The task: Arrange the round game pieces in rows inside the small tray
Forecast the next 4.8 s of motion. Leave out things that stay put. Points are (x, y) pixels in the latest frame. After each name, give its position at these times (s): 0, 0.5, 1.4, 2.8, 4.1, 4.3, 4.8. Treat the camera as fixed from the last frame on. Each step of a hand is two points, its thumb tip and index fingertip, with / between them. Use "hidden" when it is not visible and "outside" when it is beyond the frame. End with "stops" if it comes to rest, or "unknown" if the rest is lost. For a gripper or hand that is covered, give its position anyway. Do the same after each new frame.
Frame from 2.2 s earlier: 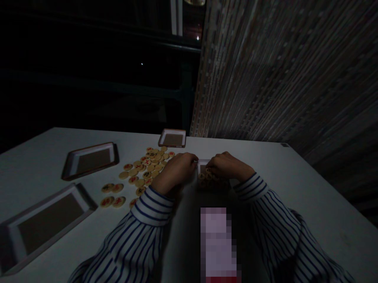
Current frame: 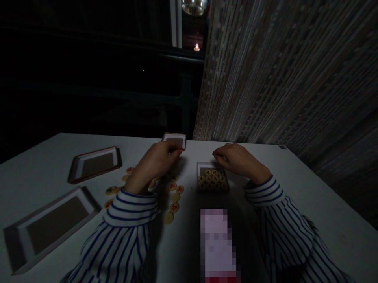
left hand: (181, 151)/(183, 150) (173, 143)/(173, 145) (165, 141)/(165, 142) (100, 162)/(106, 162) (101, 168)/(103, 168) (92, 168)/(96, 167) (80, 169)/(87, 167)
right hand: (216, 157)/(214, 157) (211, 143)/(208, 144) (203, 151)/(200, 149) (197, 151)/(192, 150) (202, 155)/(195, 152) (200, 156)/(194, 153) (198, 159)/(192, 156)

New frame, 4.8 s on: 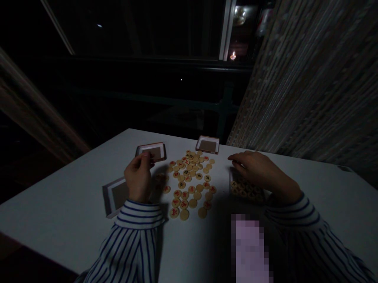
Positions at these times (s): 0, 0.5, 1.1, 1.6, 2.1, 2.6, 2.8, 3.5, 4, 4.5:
round wooden game piece with printed character: hidden hidden hidden hidden hidden hidden hidden (188, 154) (179, 157) (175, 157)
left hand: (148, 154)/(151, 154) (159, 150)/(158, 150) (161, 157)/(160, 153) (166, 159)/(168, 155) (172, 161)/(175, 157) (172, 162)/(176, 157) (173, 162)/(176, 157) (176, 162)/(179, 157) (180, 161)/(179, 155) (176, 159)/(176, 154)
right hand: (236, 163)/(228, 159) (233, 164)/(227, 161) (231, 167)/(225, 164) (223, 164)/(217, 162) (221, 151)/(216, 152) (201, 158)/(199, 157) (196, 161)/(193, 159) (189, 155)/(190, 159) (179, 153)/(183, 161) (176, 153)/(178, 160)

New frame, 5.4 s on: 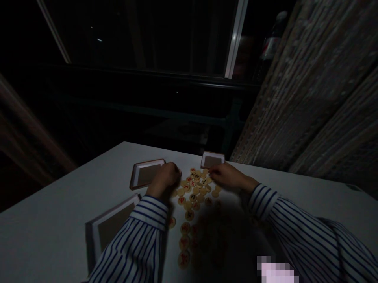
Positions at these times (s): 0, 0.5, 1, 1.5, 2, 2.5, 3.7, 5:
right hand: (213, 175)/(209, 176) (208, 182)/(202, 183) (207, 183)/(202, 183) (224, 180)/(220, 178) (227, 178)/(225, 177) (202, 185)/(201, 184) (203, 172)/(199, 174) (203, 183)/(200, 181)

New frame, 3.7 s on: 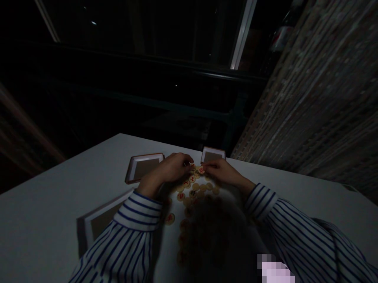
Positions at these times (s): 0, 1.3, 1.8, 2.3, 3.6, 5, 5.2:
left hand: (191, 167)/(193, 163) (184, 184)/(185, 184) (173, 182)/(170, 181) (165, 187)/(163, 185) (168, 180)/(166, 174) (186, 171)/(188, 168) (189, 171)/(189, 170)
right hand: (203, 169)/(199, 170) (203, 180)/(199, 177) (204, 180)/(201, 181) (198, 179)/(196, 179) (198, 175)/(197, 174) (218, 167)/(214, 168) (218, 171)/(215, 172)

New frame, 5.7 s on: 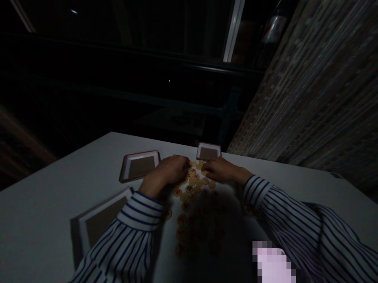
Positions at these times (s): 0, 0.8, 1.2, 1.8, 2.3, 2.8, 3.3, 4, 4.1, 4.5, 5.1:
round wooden game piece with black character: hidden (201, 162) (201, 160) (200, 159) (205, 161) (213, 166) (225, 171) (255, 171) (255, 171) (255, 171) (258, 174)
left hand: (187, 168)/(189, 168) (197, 165)/(200, 159) (205, 164)/(203, 159) (201, 162)/(202, 160) (206, 164)/(206, 161) (214, 170)/(214, 165) (229, 176)/(225, 171) (261, 177)/(254, 169) (260, 178)/(254, 170) (263, 175)/(256, 172) (262, 169)/(256, 171)
right hand: (208, 174)/(202, 172) (204, 161)/(202, 165) (203, 158)/(200, 162) (208, 158)/(206, 161) (222, 161)/(218, 164) (236, 165)/(228, 163) (260, 172)/(248, 165) (269, 175)/(255, 164) (267, 176)/(253, 168) (263, 174)/(252, 174) (263, 173)/(253, 174)

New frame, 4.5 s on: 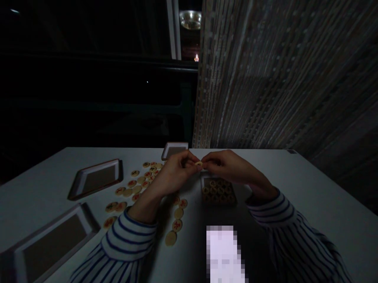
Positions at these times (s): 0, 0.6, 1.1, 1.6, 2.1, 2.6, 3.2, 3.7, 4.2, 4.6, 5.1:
round wooden game piece with black character: (199, 164) (202, 166) (201, 167) (201, 164) (202, 168) (201, 167) (198, 164) (200, 166) (207, 172) (208, 178) (208, 180)
left hand: (204, 166)/(200, 165) (201, 161)/(201, 164) (200, 163)/(199, 164) (201, 162)/(199, 159) (202, 164)/(200, 159) (201, 164)/(199, 160) (198, 164)/(196, 159) (198, 166)/(197, 159) (195, 165)/(195, 160) stops
right hand: (204, 166)/(199, 168) (206, 165)/(201, 167) (206, 165)/(201, 166) (205, 165)/(200, 164) (204, 166)/(197, 165) (206, 165)/(200, 163) (201, 169)/(196, 163) (200, 171)/(197, 165) (206, 175)/(206, 174) (211, 180)/(210, 181) (209, 182)/(208, 182)

